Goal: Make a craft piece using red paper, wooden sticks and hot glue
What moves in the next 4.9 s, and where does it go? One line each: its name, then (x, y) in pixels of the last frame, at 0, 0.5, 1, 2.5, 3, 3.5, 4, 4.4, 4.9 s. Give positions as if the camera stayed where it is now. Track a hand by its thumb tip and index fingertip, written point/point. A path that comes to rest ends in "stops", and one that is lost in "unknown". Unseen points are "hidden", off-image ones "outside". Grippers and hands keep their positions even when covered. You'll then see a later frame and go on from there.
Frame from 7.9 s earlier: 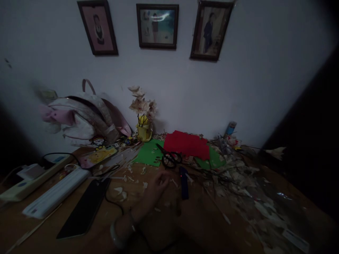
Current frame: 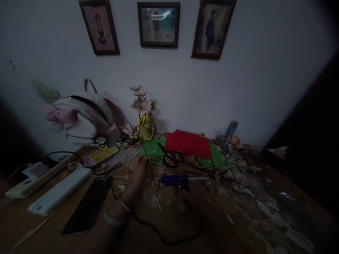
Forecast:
thin dark wooden stick: (149, 164) (160, 155) (161, 158) (161, 159) (161, 159) (162, 160) (162, 159) (162, 159) (166, 159)
left hand: (149, 156)/(146, 156) (151, 158)/(151, 157) (150, 159)/(150, 161) (151, 159)/(150, 162) (152, 159)/(151, 163) (152, 159)/(151, 162) stops

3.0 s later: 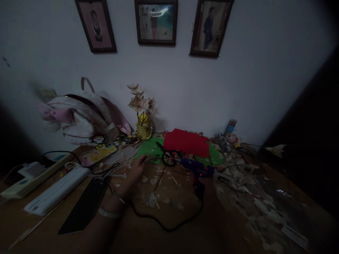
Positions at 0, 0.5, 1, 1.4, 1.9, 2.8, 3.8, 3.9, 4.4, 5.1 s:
blue hot glue gun: (199, 170) (199, 170) (199, 169) (199, 169) (202, 167) (200, 165) (190, 168) (186, 170) (177, 175) (178, 175)
thin dark wooden stick: (159, 158) (159, 159) (160, 158) (160, 158) (163, 158) (163, 157) (160, 157) (160, 156) (167, 163) (171, 166)
left hand: (149, 158)/(148, 162) (150, 158)/(149, 161) (149, 159)/(149, 162) (149, 159)/(149, 162) (151, 159)/(151, 163) (151, 160)/(150, 164) (150, 157)/(150, 162) (150, 157)/(150, 161) (158, 163)/(159, 164) (159, 165)/(161, 166)

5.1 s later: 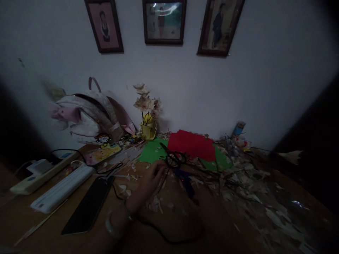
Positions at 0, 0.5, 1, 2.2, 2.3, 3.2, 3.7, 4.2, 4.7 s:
thin dark wooden stick: (175, 169) (185, 181) (186, 186) (187, 173) (187, 173) (184, 174) stops
left hand: (163, 168)/(165, 168) (171, 186)/(176, 183) (174, 191)/(183, 187) (162, 170)/(166, 172) (162, 169)/(166, 172) (164, 170)/(165, 175) stops
right hand: (183, 198)/(187, 203) (181, 189)/(177, 185) (181, 192)/(178, 189) (204, 177)/(204, 178) (203, 178)/(203, 179) (198, 183)/(197, 185) (198, 183)/(197, 185) (198, 183)/(198, 186) (198, 183)/(198, 182)

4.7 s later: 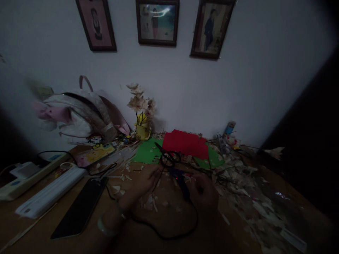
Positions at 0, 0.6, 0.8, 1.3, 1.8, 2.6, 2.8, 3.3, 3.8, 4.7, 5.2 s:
thin dark wooden stick: (177, 172) (177, 172) (177, 172) (177, 172) (177, 172) (177, 172) (175, 170) (176, 168) (176, 166) stops
right hand: (191, 180)/(191, 179) (193, 181)/(191, 179) (193, 181)/(190, 179) (192, 180)/(191, 177) (192, 181)/(190, 178) (196, 183)/(194, 180) (187, 182)/(188, 181) (192, 183)/(187, 171) (193, 184)/(193, 167) (192, 183)/(191, 168) (199, 179)/(209, 166)

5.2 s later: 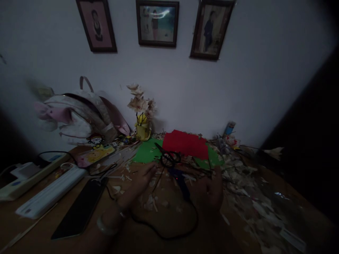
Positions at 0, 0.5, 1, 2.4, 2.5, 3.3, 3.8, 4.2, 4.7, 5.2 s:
thin dark wooden stick: (179, 164) (177, 168) (177, 170) (176, 173) (176, 173) (176, 174) (174, 179) (176, 175) (180, 173) (179, 173)
right hand: (199, 179)/(209, 166) (198, 178)/(197, 182) (201, 186)/(197, 188) (198, 189)/(194, 196) (196, 190)/(193, 196) (196, 186)/(191, 192) (185, 191)/(183, 197) (189, 179)/(189, 182) (195, 175)/(193, 175) (194, 177)/(190, 181)

